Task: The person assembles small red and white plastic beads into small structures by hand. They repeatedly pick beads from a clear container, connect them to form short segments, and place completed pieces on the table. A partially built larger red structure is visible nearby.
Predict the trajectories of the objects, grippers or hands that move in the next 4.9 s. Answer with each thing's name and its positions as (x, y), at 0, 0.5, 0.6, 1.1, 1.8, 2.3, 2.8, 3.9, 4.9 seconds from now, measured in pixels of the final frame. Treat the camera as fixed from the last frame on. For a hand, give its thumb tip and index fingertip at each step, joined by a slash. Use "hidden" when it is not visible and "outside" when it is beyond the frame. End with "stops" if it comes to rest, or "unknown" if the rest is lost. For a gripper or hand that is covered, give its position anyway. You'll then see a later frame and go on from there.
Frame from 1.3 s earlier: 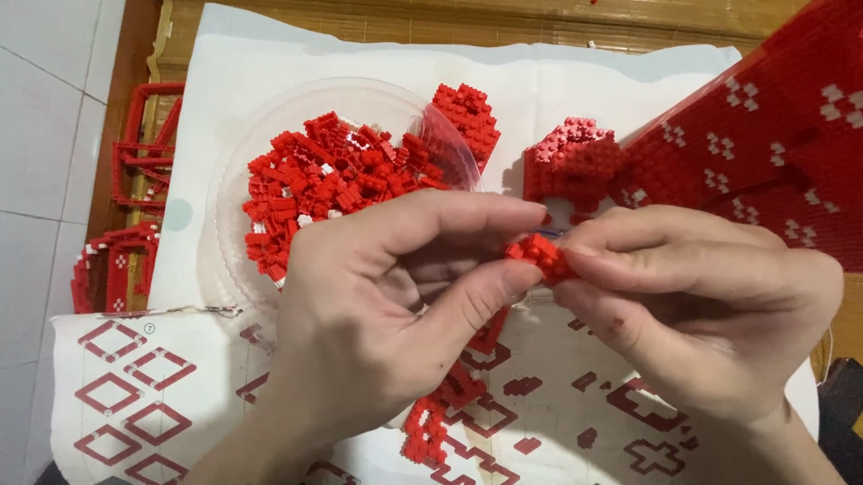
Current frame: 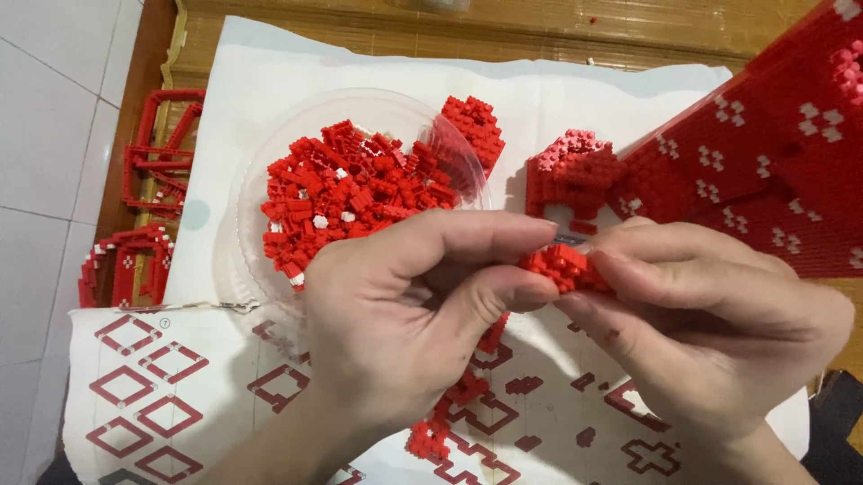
small flat red bead segment: (564, 267) (565, 270) (567, 271) (561, 264) (557, 267) (566, 259) (567, 260) (543, 267) (577, 299)
left hand: (537, 275)/(538, 232) (543, 280)/(536, 239) (546, 281)/(536, 246) (552, 277)/(537, 240) (550, 267)/(559, 245) (557, 277)/(540, 236) (563, 283)/(541, 233) (547, 258)/(543, 248) (572, 314)/(562, 272)
right hand: (564, 299)/(603, 258) (558, 300)/(599, 260) (554, 310)/(600, 266) (566, 299)/(601, 252) (565, 298)/(595, 257) (574, 300)/(610, 244) (574, 304)/(607, 246) (581, 246)/(566, 253) (583, 339)/(601, 287)

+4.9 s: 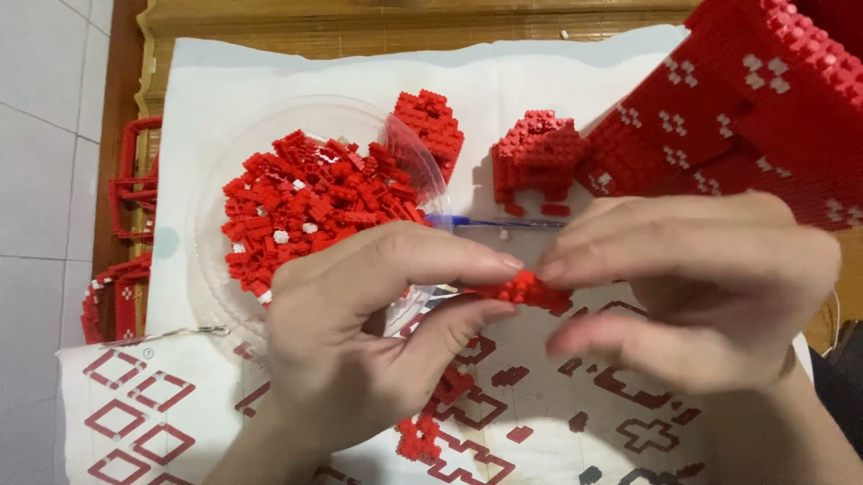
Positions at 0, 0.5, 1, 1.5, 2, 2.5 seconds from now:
small flat red bead segment: (527, 290) (519, 291) (536, 280) (500, 291) (550, 268) (571, 291)
left hand: (523, 306)/(502, 266) (518, 310)/(501, 260) (519, 325)/(489, 275) (492, 301)/(473, 292) (394, 261)/(378, 178) (487, 271)/(561, 282)
right hand: (541, 329)/(554, 274) (551, 321)/(560, 263) (535, 304)/(564, 250) (524, 298)/(541, 281) (549, 306)/(583, 248) (556, 327)/(579, 293)

